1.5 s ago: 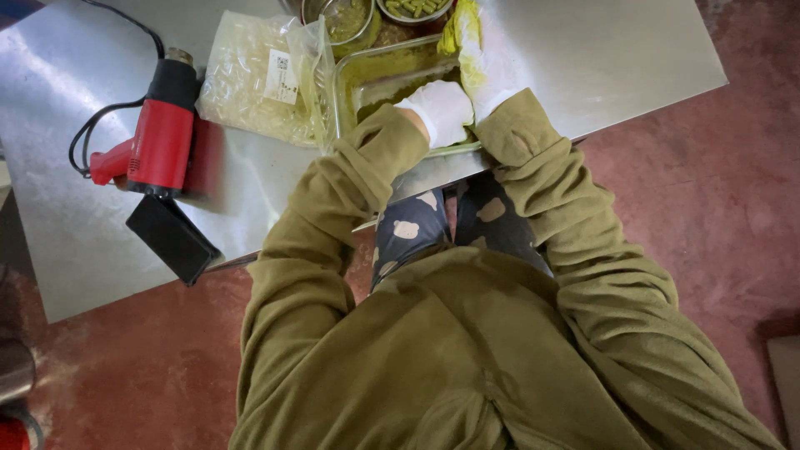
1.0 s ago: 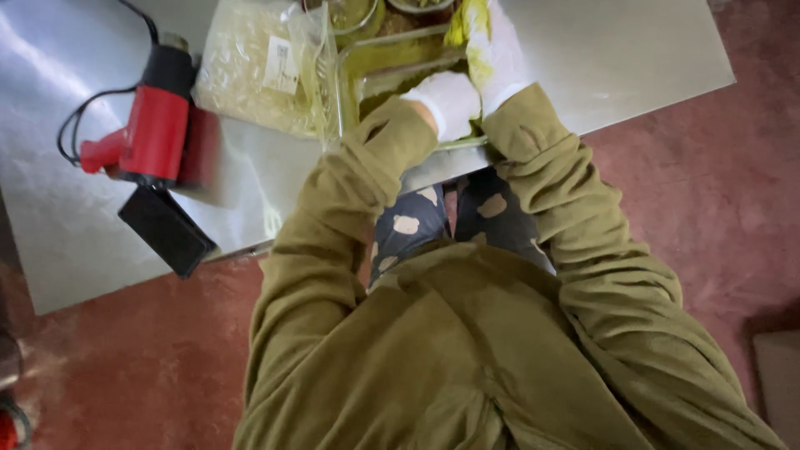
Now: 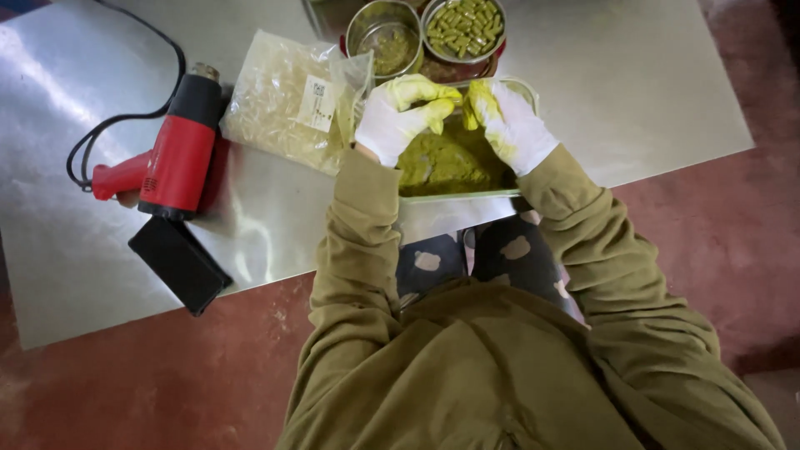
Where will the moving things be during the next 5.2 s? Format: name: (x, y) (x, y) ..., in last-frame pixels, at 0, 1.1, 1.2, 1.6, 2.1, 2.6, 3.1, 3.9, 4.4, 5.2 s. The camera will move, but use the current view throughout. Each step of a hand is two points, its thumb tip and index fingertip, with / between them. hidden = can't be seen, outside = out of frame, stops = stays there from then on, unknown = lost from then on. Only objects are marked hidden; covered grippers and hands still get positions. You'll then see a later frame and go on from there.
small capsule of green powder: (459, 98) (461, 94) (461, 92) (466, 94) (474, 92) (464, 95) (475, 97) hidden hidden hidden
left hand: (451, 106)/(454, 96) (458, 110)/(455, 102) (458, 109)/(453, 102) (462, 109)/(458, 104) (465, 108)/(459, 103) (464, 111)/(453, 111) (469, 113)/(467, 105) (457, 138)/(464, 131) (452, 156)/(474, 149) (459, 161)/(476, 155)
right hand: (477, 99)/(473, 107) (472, 96)/(463, 89) (472, 95)/(464, 89) (477, 95)/(469, 84) (487, 94)/(476, 94) (481, 109)/(479, 113) (485, 88)/(477, 98) (473, 102)/(475, 111) (489, 79)/(489, 99) (497, 77)/(492, 103)

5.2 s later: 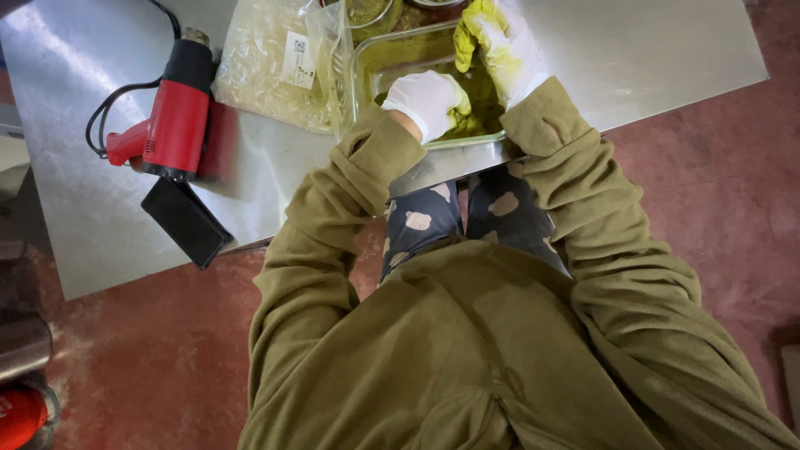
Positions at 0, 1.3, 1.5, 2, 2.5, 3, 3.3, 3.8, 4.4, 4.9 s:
left hand: (447, 116)/(465, 108) (453, 117)/(466, 109) (453, 116)/(466, 111) (464, 92)/(460, 103) (475, 97)/(473, 100) (478, 112)/(479, 112) (474, 116)/(477, 113) (430, 51)/(427, 36) (431, 52)/(428, 39) (431, 50)/(423, 43)
right hand: (465, 15)/(464, 44) (463, 16)/(468, 44) (464, 18)/(467, 44) (464, 16)/(466, 50) (473, 13)/(471, 41) (477, 3)/(477, 36) (474, 11)/(474, 16) (456, 31)/(449, 30) (450, 29)/(442, 33) (447, 34)/(435, 14)

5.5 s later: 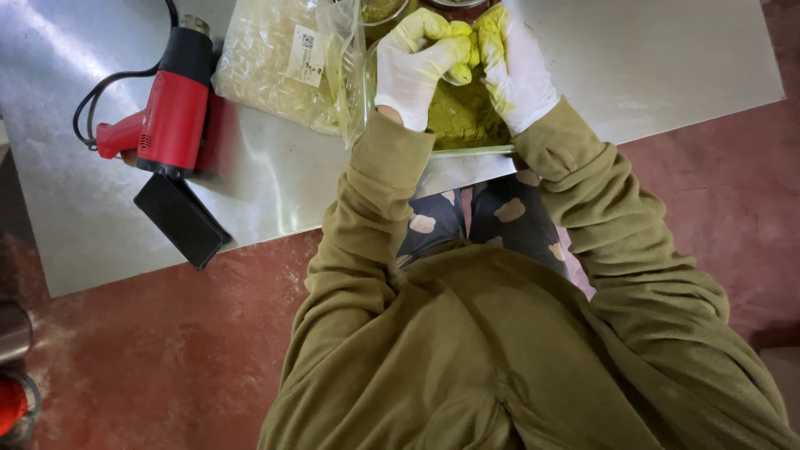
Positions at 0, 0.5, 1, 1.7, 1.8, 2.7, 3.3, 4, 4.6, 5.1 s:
small capsule of green powder: (474, 32) (477, 38) (482, 35) (477, 50) (478, 51) (480, 52) (481, 52) hidden hidden hidden
left hand: (465, 42)/(453, 47) (467, 50)/(461, 53) (474, 51)/(477, 49) (469, 65)/(453, 55) (469, 67)/(456, 55) (463, 69)/(447, 67) (480, 71)/(473, 56) (472, 53)/(457, 32) (475, 52)/(460, 26) (474, 49)/(472, 34)
right hand: (483, 37)/(473, 29) (483, 32)/(483, 47) (480, 31)/(482, 56) (492, 38)/(477, 42) (492, 46)/(483, 50) (482, 63)/(474, 49) (482, 47)/(489, 63) (493, 38)/(492, 56) (505, 32)/(489, 60) (497, 33)/(481, 31)

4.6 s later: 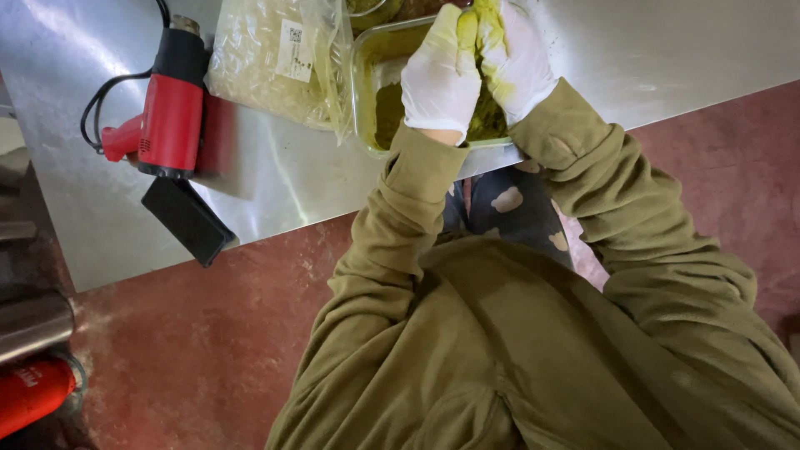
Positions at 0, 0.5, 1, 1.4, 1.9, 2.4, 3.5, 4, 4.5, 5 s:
small capsule of green powder: hidden hidden hidden hidden (471, 16) (459, 36) (461, 40) hidden hidden hidden
left hand: (463, 37)/(447, 9) (455, 37)/(453, 20) (460, 46)/(454, 20) (460, 48)/(451, 19) (463, 50)/(452, 22) (459, 54)/(451, 26) (459, 55)/(448, 51) (403, 7)/(395, 24) outside (291, 70)/(276, 51)
right hand: (483, 19)/(474, 47) (476, 20)/(463, 17) (477, 19)/(479, 38) (480, 25)/(480, 42) (481, 15)/(480, 29) (464, 27)/(453, 30) (459, 26)/(452, 28) outside/(474, 20) outside/(475, 33) outside/(447, 47)

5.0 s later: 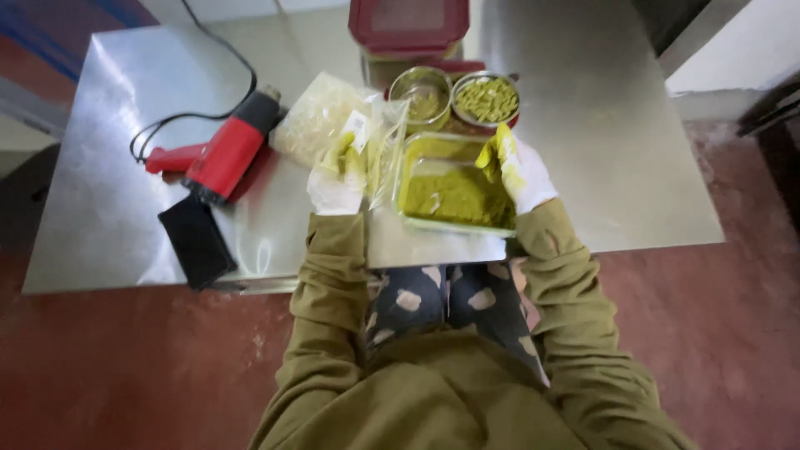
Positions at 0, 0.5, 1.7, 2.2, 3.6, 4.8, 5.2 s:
left hand: (356, 148)/(349, 132) (381, 171)/(379, 164) (379, 155)/(374, 152) (406, 140)/(403, 130) (462, 164)/(463, 140) (462, 169)/(460, 151) (480, 175)/(492, 120)
right hand: (504, 126)/(480, 161) (482, 134)/(467, 165) (496, 127)/(475, 163) (478, 132)/(472, 156) (466, 152)/(468, 155) (463, 156)/(464, 156) (488, 140)/(485, 137)

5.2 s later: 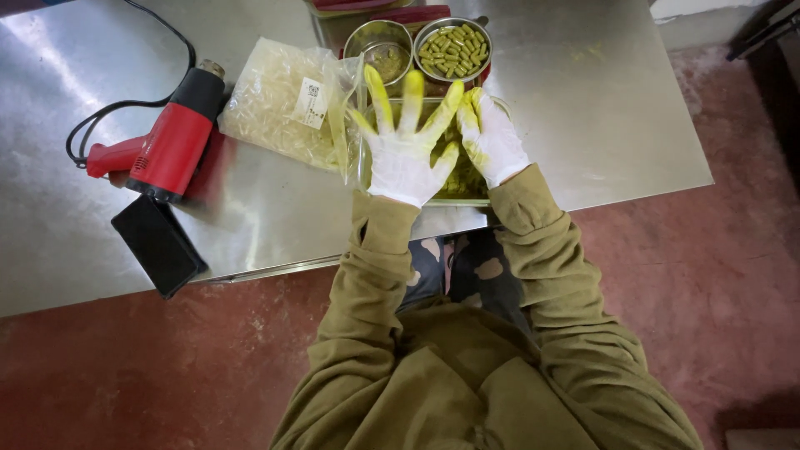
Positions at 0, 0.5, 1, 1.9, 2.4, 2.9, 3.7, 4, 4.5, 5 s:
left hand: (457, 145)/(463, 84) (459, 140)/(393, 82) (442, 138)/(440, 102) (439, 130)/(436, 127) (441, 128)/(440, 125) (459, 188)/(455, 186) (468, 184)/(457, 180) (466, 173)/(455, 171) (470, 185)/(468, 181) (450, 152)/(445, 167)
right hand: (462, 105)/(459, 101) (456, 107)/(455, 109) (443, 128)/(441, 110) (444, 123)/(448, 122) (457, 110)/(455, 113) (487, 93)/(476, 94) (491, 91)/(477, 103) (491, 93)/(478, 87) (486, 96)/(476, 85) (483, 98)/(467, 92)

